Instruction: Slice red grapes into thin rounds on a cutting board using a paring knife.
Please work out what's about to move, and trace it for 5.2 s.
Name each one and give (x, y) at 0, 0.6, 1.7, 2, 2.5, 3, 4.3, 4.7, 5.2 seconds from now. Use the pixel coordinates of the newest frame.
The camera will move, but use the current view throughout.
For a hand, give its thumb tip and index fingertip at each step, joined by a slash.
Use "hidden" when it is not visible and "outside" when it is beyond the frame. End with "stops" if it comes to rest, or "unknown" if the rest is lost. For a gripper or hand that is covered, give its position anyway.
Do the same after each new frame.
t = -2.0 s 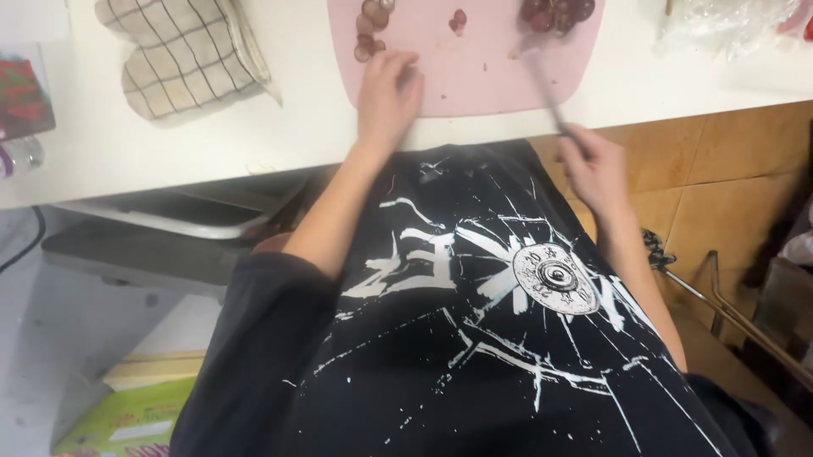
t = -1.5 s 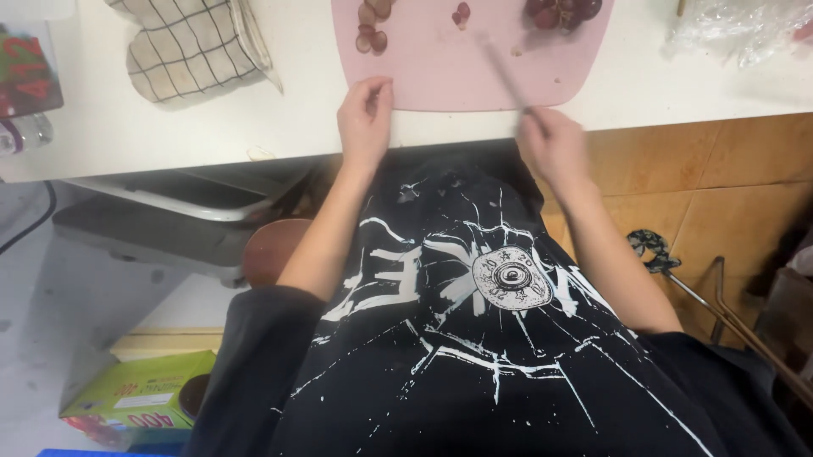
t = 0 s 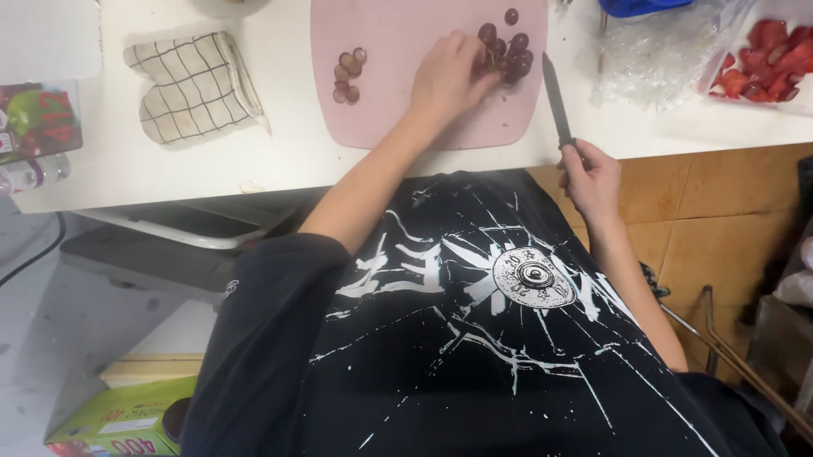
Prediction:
paring knife with black handle: (559, 117) (561, 40) (538, 52) (466, 119) (471, 117) (457, 109) (453, 111) (448, 112) (456, 125)
red grape: hidden hidden (423, 80) (402, 97) (415, 102) (431, 79) stops
left hand: (490, 74)/(481, 55) (523, 79)/(528, 60) (428, 85)/(421, 65) (402, 103)/(397, 94) (421, 111)/(415, 96) (433, 89)/(425, 73) stops
right hand: (565, 148)/(560, 146) (541, 70)/(544, 73) (530, 99)/(527, 111) (486, 144)/(492, 141) (476, 146)/(477, 162) (470, 131)/(458, 138) (469, 139)/(463, 140) (462, 136)/(457, 135) (475, 152)/(473, 164)

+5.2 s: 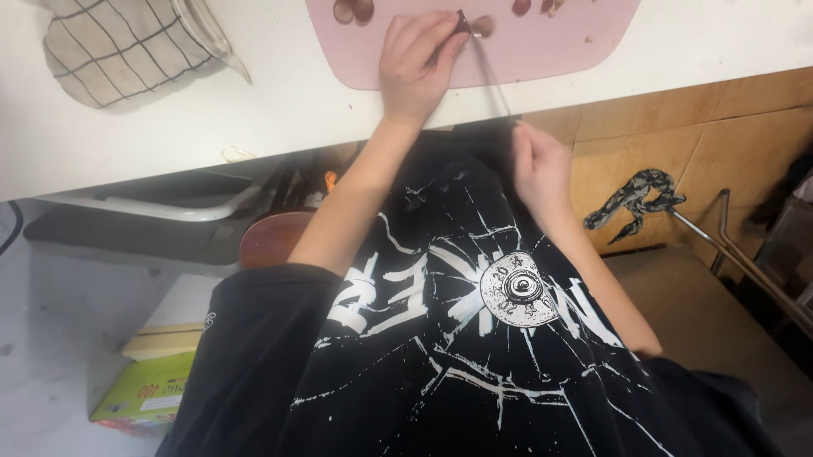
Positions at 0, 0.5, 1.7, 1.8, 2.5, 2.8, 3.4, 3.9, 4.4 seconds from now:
paring knife with black handle: (495, 84) (486, 68) (499, 68) (487, 68) (474, 54) (475, 55) (475, 58) (474, 54) (519, 92)
left hand: (464, 35)/(455, 18) (460, 36)/(455, 22) (457, 31)/(452, 23) (455, 28)/(450, 20) (445, 6)/outside (448, 7)/(447, 18) (449, 13)/(444, 21) (448, 11)/(444, 22) (440, 29)/(439, 33)
right hand: (521, 126)/(515, 138) (508, 118)/(500, 115) (517, 118)/(501, 128) (510, 116)/(496, 128) (496, 92)/(487, 106) (495, 93)/(488, 89) (491, 90)/(487, 80) (490, 88)/(487, 92) (542, 135)/(531, 142)

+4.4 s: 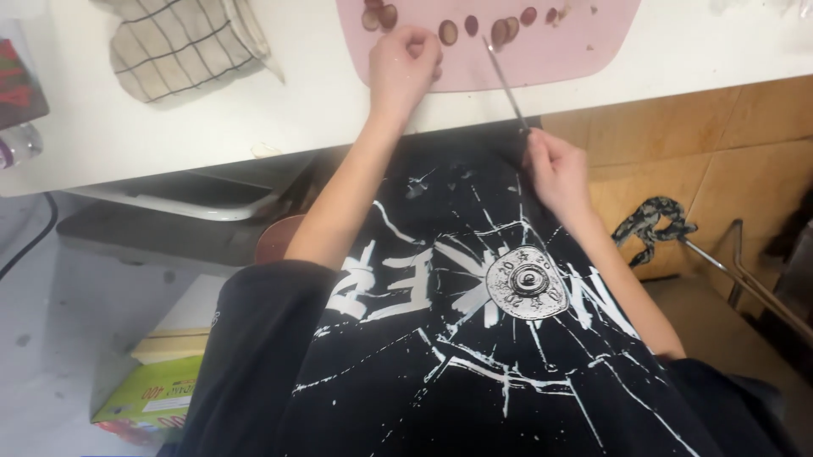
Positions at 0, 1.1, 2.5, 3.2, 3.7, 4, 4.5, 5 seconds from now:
paring knife with black handle: (511, 96) (533, 90) (546, 102) (545, 118) (537, 118) (541, 119) (535, 123) (529, 125)
red grape: (448, 32) (432, 42) (496, 107) (500, 120) hidden hidden hidden hidden
left hand: (434, 38)/(434, 43) (428, 42)/(436, 38) (486, 110)/(498, 94) (483, 127)/(498, 97) (462, 63)/(454, 61) unknown
right hand: (533, 137)/(524, 145) (551, 128)/(536, 128) (535, 131)/(523, 122) (497, 138)/(527, 106) (536, 158)/(539, 147) (538, 160)/(542, 145) (540, 164)/(546, 151) (534, 169)/(543, 156)

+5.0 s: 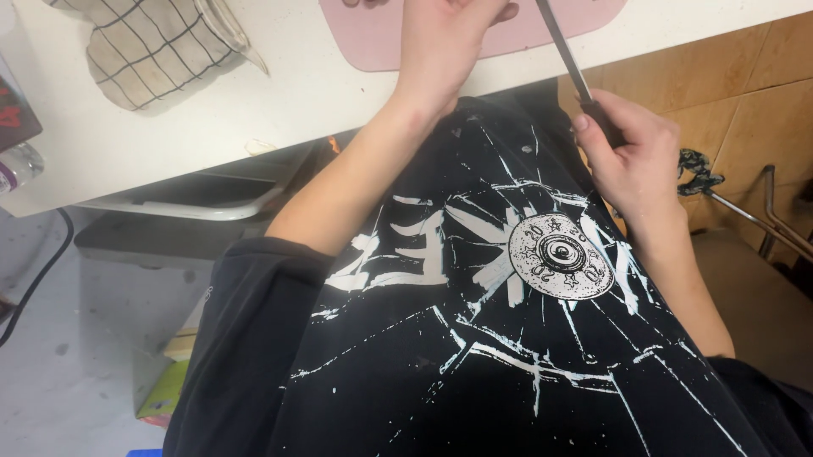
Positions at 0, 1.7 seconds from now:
paring knife with black handle: (570, 66) (627, 34)
right hand: (578, 117)/(587, 103) (620, 97)/(618, 85)

